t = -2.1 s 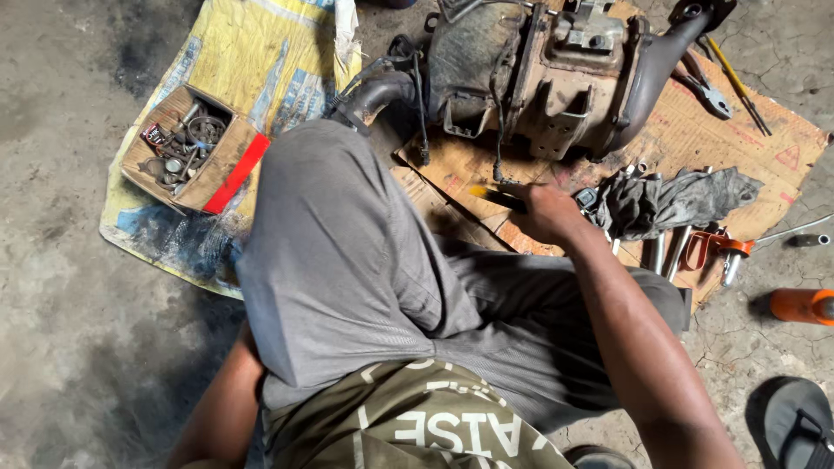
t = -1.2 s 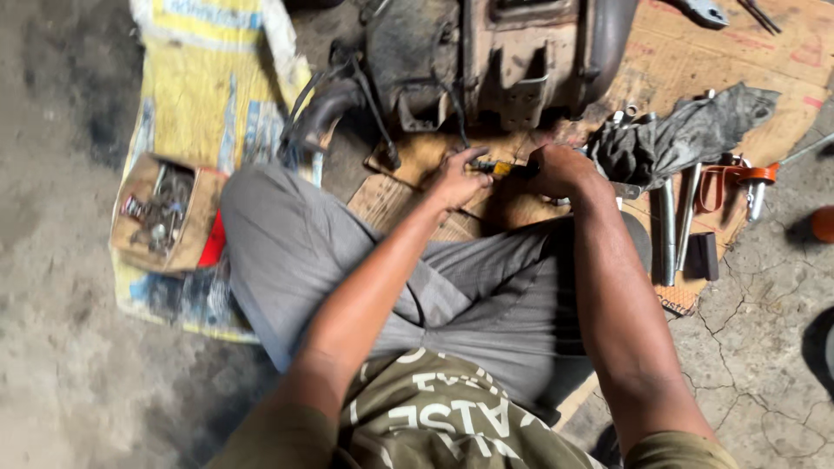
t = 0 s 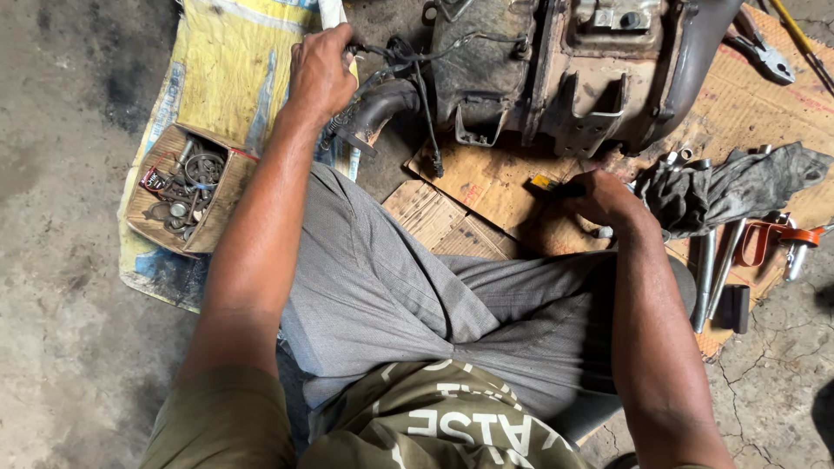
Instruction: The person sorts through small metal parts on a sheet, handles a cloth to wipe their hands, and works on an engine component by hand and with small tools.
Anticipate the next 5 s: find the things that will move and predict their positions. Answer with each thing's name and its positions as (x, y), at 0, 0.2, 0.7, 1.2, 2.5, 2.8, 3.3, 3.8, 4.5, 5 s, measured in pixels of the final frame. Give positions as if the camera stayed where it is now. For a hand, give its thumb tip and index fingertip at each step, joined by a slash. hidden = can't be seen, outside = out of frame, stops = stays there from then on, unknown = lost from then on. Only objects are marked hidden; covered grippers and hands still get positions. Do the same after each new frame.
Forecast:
black sensor cable: (440, 52) (439, 53) (459, 52) (484, 57) (477, 55) (482, 46) (477, 52) (477, 47) (473, 47) (455, 54)
left hand: (342, 64)/(350, 48) (341, 68)/(353, 43) (419, 69)/(432, 54) (468, 65)/(465, 25) (475, 63)/(480, 37) (471, 59)/(477, 44) (452, 65)/(479, 59) (469, 60)/(468, 42) (447, 45)/(464, 36) (425, 55)/(427, 57)

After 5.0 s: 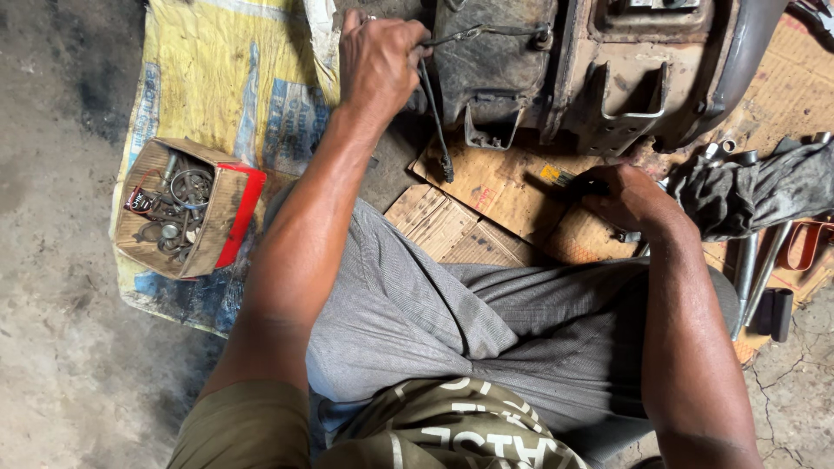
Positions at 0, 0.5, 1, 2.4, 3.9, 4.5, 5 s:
hacksaw blade with yellow tip: (589, 186) (596, 189) (660, 185) (727, 27) (588, 121) (584, 115) (536, 139)
black sensor cable: (456, 36) (455, 17) (474, 36) (463, 40) (457, 39) (455, 39) (462, 37)
left hand: (421, 45)/(423, 47) (393, 26)/outside (407, 44)/(407, 12) (421, 34)/(415, 19) (422, 25)/(415, 12) stops
right hand: (585, 202)/(583, 182) (593, 204)/(593, 183) (663, 168)/(665, 136) (666, 24)/(673, 24) (556, 106)/(582, 106) (554, 108)/(585, 103) (503, 123)/(512, 102)

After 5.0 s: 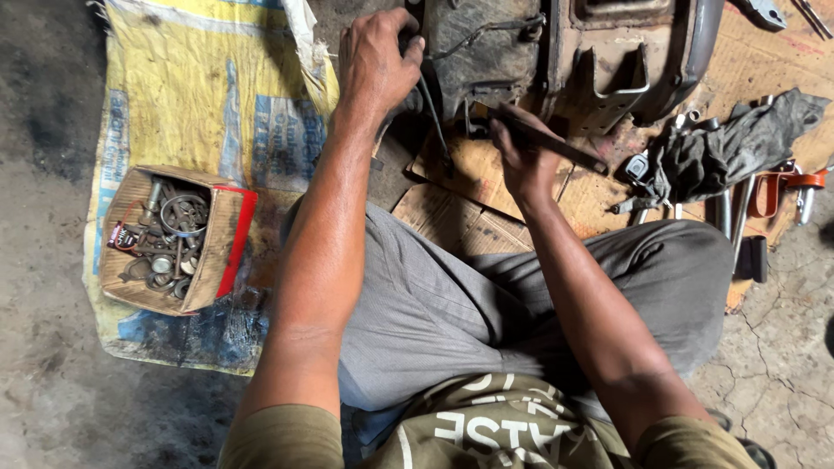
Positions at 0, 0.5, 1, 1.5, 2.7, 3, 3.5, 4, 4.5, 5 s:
hacksaw blade with yellow tip: (538, 137) (537, 143) (543, 137) (559, 133) (483, 154) (492, 154) (490, 153) (492, 149) (593, 153) (537, 150)
right hand: (505, 125)/(510, 104) (502, 117)/(508, 100) (507, 114)/(515, 96) (517, 113)/(526, 99) (497, 109)/(496, 100) (503, 107)/(502, 97) (494, 100)/(492, 99) (502, 104)/(501, 100) (545, 115)/(549, 107) (522, 114)/(523, 105)

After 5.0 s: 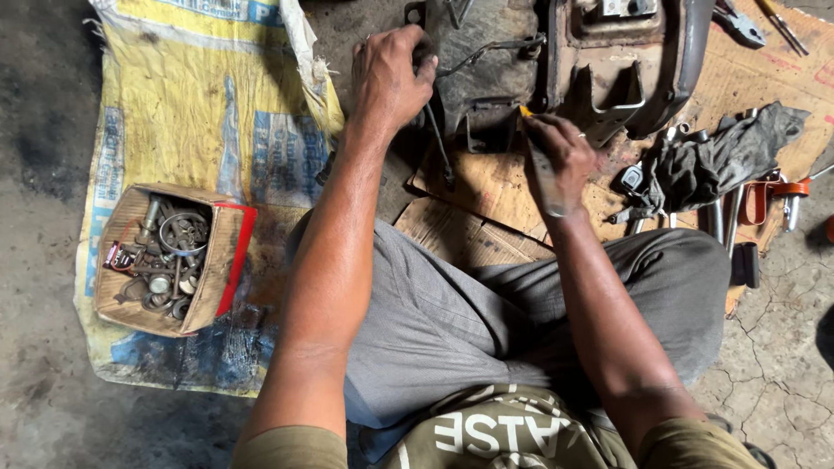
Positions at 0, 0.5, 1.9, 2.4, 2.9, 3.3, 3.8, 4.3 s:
hacksaw blade with yellow tip: (542, 163) (539, 167) (573, 143) (538, 180) stops
black sensor cable: (465, 61) (461, 65) (449, 60) (451, 37) (470, 49) stops
blue cloth: hidden hidden hidden hidden hidden (335, 373) (341, 400) (215, 362)
left hand: (432, 57)/(423, 45) (429, 59)/(421, 47) (420, 60)/(411, 42) (409, 46)/(398, 27) (339, 350)/(330, 315) (379, 398)/(369, 363) (346, 405)/(333, 398) (147, 418)/(158, 370)
right hand: (527, 128)/(528, 120) (528, 133)/(527, 123) (529, 178)/(529, 176) (625, 176)/(647, 148) (679, 190)/(698, 182) (679, 179)/(694, 169) (713, 162)/(717, 156) (762, 166)/(681, 154)

